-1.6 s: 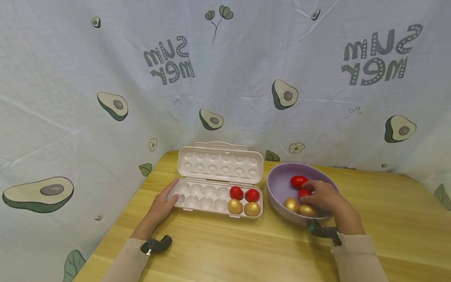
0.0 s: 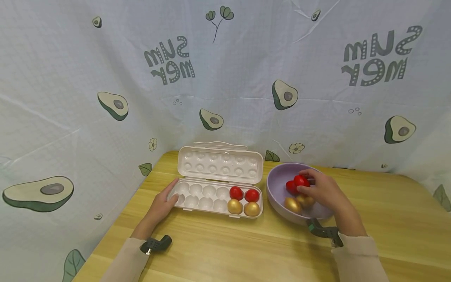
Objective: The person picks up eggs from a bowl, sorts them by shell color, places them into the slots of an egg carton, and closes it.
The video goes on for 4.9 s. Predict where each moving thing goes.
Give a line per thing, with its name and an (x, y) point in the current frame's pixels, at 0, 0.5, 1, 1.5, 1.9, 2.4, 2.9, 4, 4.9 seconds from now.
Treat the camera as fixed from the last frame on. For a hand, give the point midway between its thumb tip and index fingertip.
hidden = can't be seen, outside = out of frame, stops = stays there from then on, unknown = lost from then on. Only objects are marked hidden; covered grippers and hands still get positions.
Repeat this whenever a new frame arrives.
red egg: (301, 182) (294, 174) (285, 171) (274, 170) (263, 170) (245, 168) (239, 168) (230, 178) (227, 185)
right hand: (306, 182) (302, 176) (293, 172) (281, 171) (270, 171) (253, 167) (246, 167) (236, 179) (233, 185)

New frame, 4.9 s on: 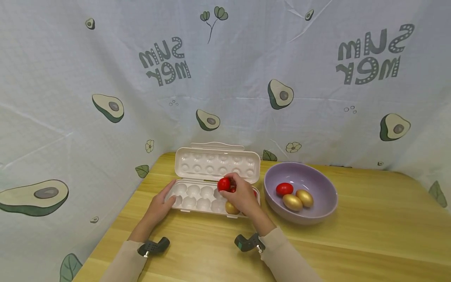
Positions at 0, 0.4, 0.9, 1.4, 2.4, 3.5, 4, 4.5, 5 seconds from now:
right hand: (230, 186) (229, 189) (231, 192) (230, 191) (241, 180) (270, 171) (283, 173) (285, 178) (286, 181)

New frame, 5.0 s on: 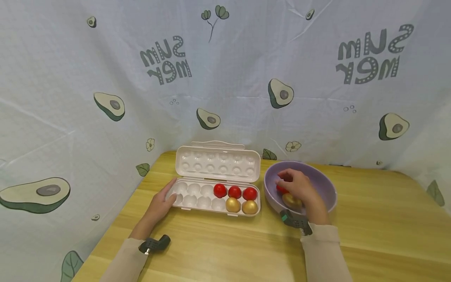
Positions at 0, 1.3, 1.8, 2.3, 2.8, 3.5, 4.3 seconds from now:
red egg: (283, 187) (280, 187) (279, 187) (279, 185) (279, 176) (275, 166) (254, 165)
right hand: (286, 180) (285, 190) (285, 190) (285, 185) (286, 176) (282, 165) (261, 166)

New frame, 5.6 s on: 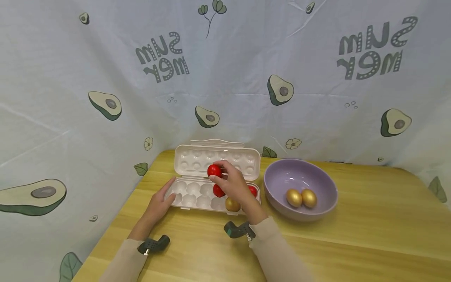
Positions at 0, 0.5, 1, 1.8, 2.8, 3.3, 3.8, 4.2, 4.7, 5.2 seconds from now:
red egg: (214, 172) (209, 176) (209, 180) (209, 185) (206, 189) stops
right hand: (219, 171) (214, 175) (214, 180) (212, 185) (213, 187) (215, 186) (217, 183) (223, 174) (237, 161) (265, 165)

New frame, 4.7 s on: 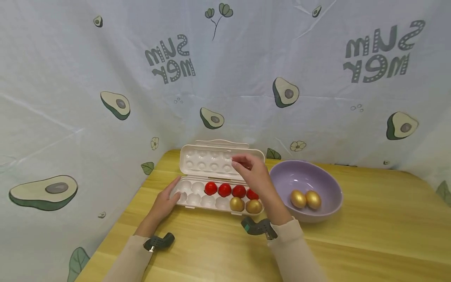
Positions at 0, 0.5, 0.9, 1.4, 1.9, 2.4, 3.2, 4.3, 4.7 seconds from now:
gold egg: (298, 200) (298, 200) (298, 200) (298, 200) (298, 200) (293, 200) (289, 200) (288, 195) (286, 186)
right hand: (241, 162) (269, 166) (290, 172) (301, 183) (304, 190) (298, 193) (294, 201) (293, 197) (292, 188)

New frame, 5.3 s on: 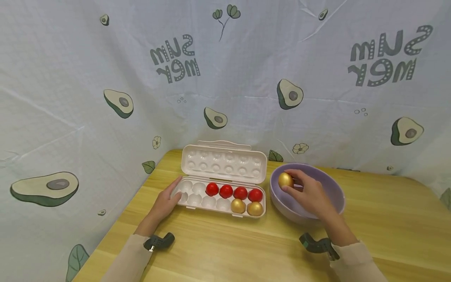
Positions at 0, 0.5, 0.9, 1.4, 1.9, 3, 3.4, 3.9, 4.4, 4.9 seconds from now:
gold egg: (285, 181) (281, 178) (278, 177) (273, 172) (254, 169) (237, 177) (231, 184) (228, 192) (225, 198) (224, 201)
right hand: (293, 181) (289, 178) (285, 177) (280, 172) (261, 168) (244, 176) (237, 183) (233, 193) (230, 200) (230, 203)

